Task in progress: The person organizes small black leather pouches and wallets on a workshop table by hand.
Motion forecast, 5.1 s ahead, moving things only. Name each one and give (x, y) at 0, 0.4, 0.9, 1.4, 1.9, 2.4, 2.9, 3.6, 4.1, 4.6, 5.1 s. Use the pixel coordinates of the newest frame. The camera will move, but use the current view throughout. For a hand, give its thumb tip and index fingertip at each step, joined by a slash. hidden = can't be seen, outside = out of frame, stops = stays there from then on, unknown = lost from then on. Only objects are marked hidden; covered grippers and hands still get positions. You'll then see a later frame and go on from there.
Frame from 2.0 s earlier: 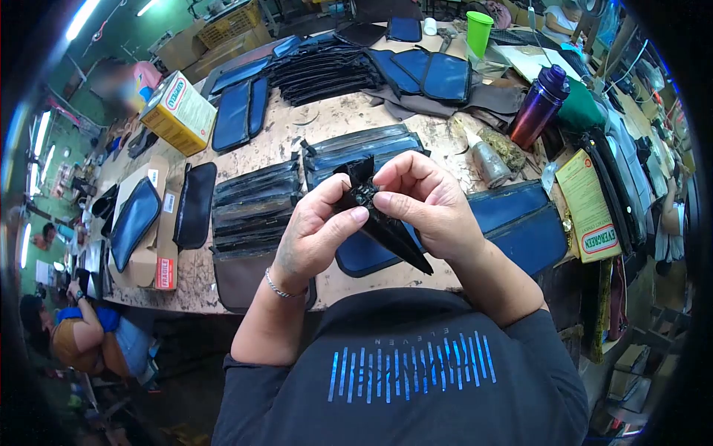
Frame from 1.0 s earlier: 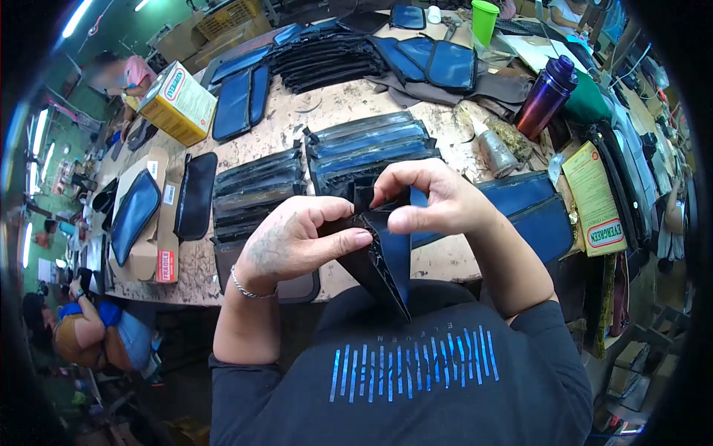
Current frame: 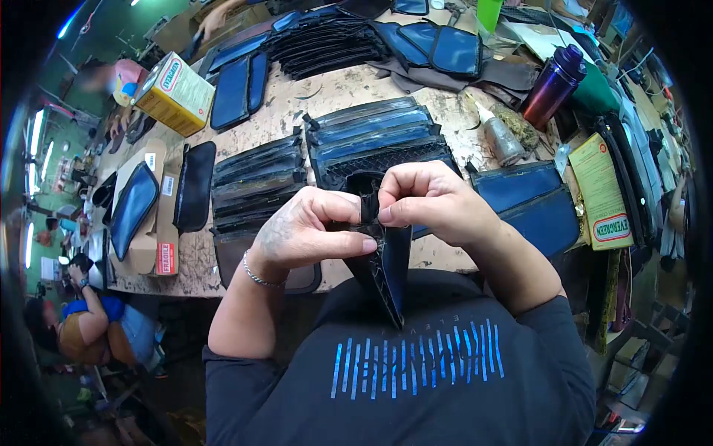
black and blue leather zip pouch: (379, 248) (387, 251) (383, 252) (378, 261) (381, 262) (384, 265) (380, 263) (398, 229) (397, 219) (389, 217) (385, 220)
left hand: (369, 244)/(370, 240) (377, 250)/(379, 243) (357, 238)/(373, 225) (370, 269)/(366, 262) (358, 272)/(353, 266) (380, 260)/(373, 266) (351, 237)/(349, 247) (355, 204)/(360, 209) (343, 214)/(343, 202) (348, 259)/(337, 249) (318, 247)/(323, 248)
right hand: (386, 215)/(386, 217) (398, 257)/(368, 191) (396, 241)/(388, 226) (397, 263)/(385, 251) (402, 250)/(389, 234) (388, 262)/(389, 245) (380, 200)/(380, 218) (395, 211)/(383, 183) (432, 192)/(426, 173) (452, 227)/(451, 226) (461, 214)/(460, 218)

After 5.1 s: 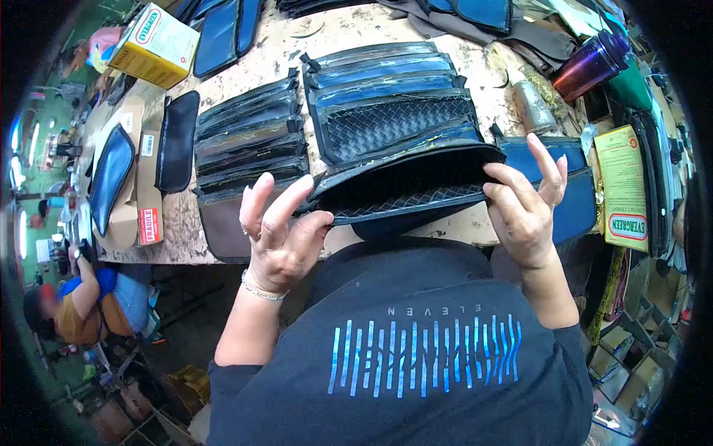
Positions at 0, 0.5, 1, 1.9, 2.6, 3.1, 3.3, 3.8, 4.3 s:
black and blue leather zip pouch: (403, 187) (400, 184) (392, 174) (376, 88) outside (419, 208) (414, 209) (393, 200) (419, 223)
left hand: (318, 216)/(324, 219) (316, 209)/(334, 196) (311, 171)/(310, 165) (310, 67)/(315, 69) unknown
right hand: (494, 189)/(492, 194) (382, 198)/(382, 190) (417, 167)/(418, 172) (422, 44)/(426, 55) (465, 95)/(434, 83) (433, 137)/(429, 134) (382, 168)/(386, 171) (444, 211)/(455, 203) (487, 229)/(484, 222)

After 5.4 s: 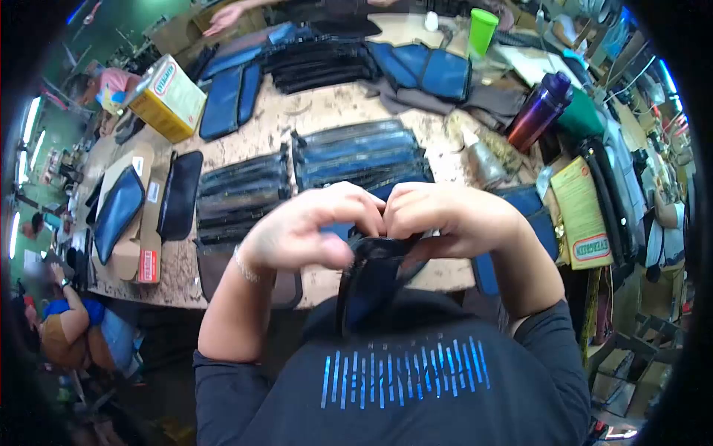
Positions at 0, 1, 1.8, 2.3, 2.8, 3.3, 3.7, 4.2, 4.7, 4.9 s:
black and blue leather zip pouch: (377, 265) (392, 246) (402, 254) (400, 247) (399, 254) (408, 257) (400, 242) (402, 259) (399, 251) (400, 252)
left hand: (362, 278)/(376, 235) (376, 230)/(384, 206) (419, 236)/(406, 230) (361, 227)/(366, 217) (415, 223)/(411, 221) (418, 232)/(418, 223) (416, 250)/(413, 245) (390, 234)/(381, 234) (387, 221)/(382, 221) (386, 222)/(379, 223)
right hand: (412, 263)/(398, 242) (429, 220)/(425, 207) (432, 226)/(431, 221) (440, 211)/(439, 212) (433, 217)/(427, 212) (433, 231)/(439, 221) (439, 249)/(444, 232) (418, 234)/(422, 226) (401, 210)/(408, 213) (400, 212)/(404, 212)

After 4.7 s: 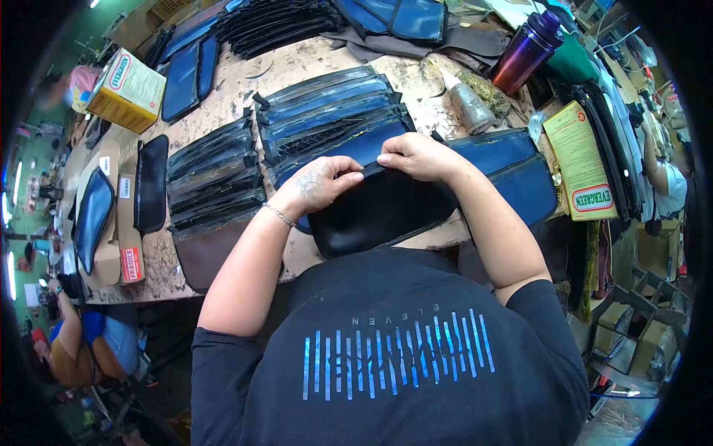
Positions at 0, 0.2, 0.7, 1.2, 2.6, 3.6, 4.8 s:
black and blue leather zip pouch: (381, 209) (382, 209) (382, 209) (383, 210) (379, 212) (374, 219) (359, 221)
left hand: (363, 176)/(359, 177) (362, 177)/(356, 179) (368, 177)/(363, 176) (374, 177)/(365, 172) (397, 206)/(386, 197) (349, 187)/(333, 200) (332, 204)/(323, 197)
right hand: (378, 162)/(387, 165) (377, 165)/(382, 164) (374, 172)/(376, 167) (377, 172)/(378, 165) (409, 206)/(419, 189) (415, 189)/(416, 178) (361, 201)/(367, 189)

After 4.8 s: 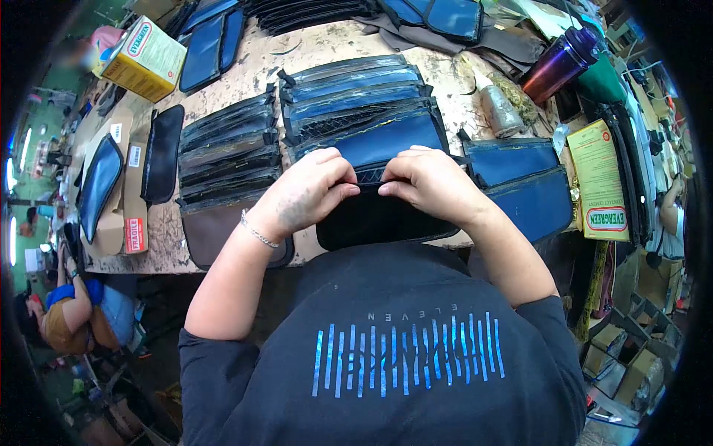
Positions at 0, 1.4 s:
black and blue leather zip pouch: (381, 212) (405, 211)
left hand: (355, 192)/(347, 183) (323, 239)/(332, 243)
right hand: (385, 191)/(392, 180) (459, 229)/(459, 220)

